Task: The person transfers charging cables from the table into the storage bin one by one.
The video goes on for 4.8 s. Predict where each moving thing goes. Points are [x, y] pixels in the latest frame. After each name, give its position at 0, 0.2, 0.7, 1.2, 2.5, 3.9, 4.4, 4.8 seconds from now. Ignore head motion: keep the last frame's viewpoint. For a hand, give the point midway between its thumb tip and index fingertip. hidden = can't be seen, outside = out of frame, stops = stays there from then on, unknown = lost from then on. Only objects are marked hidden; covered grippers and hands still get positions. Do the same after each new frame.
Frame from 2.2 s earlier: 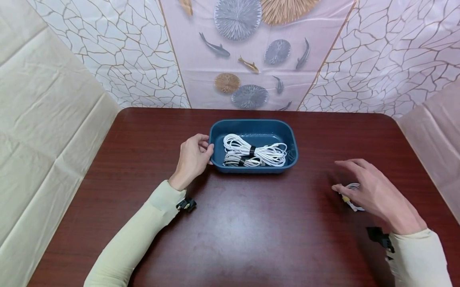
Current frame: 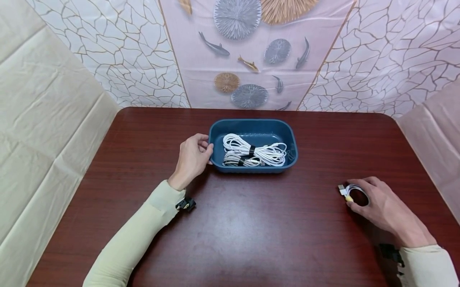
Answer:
small coiled white USB cable with yellow tie: [354, 195] [355, 194] [356, 193] [356, 191] [354, 188] [348, 182] [347, 178] [347, 177]
right hand: [350, 191] [349, 191] [351, 191] [351, 189] [351, 184] [346, 178] [345, 174] [345, 173]

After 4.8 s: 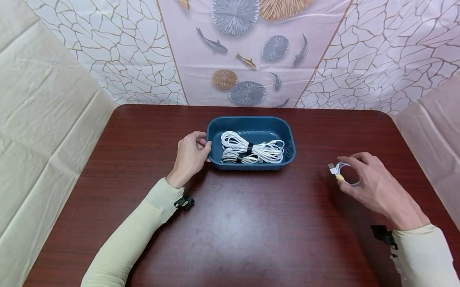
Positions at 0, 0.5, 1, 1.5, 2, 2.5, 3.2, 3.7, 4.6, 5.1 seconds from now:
small coiled white USB cable with yellow tie: [344, 174] [342, 170] [340, 167] [338, 164] [336, 161] [331, 158] [326, 154] [320, 152] [313, 147] [309, 145]
right hand: [342, 170] [339, 166] [337, 164] [335, 161] [332, 159] [328, 156] [323, 153] [317, 150] [311, 145] [308, 143]

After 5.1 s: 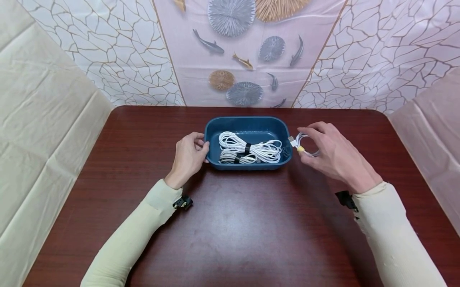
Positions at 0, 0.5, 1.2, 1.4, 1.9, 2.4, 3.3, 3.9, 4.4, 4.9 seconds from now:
small coiled white USB cable with yellow tie: [305, 144] [301, 140] [295, 137] [294, 136] [290, 132] [283, 130] [276, 127] [269, 127] [261, 126] [257, 129]
right hand: [304, 142] [301, 138] [294, 134] [294, 134] [290, 131] [283, 128] [277, 126] [270, 127] [263, 127] [259, 129]

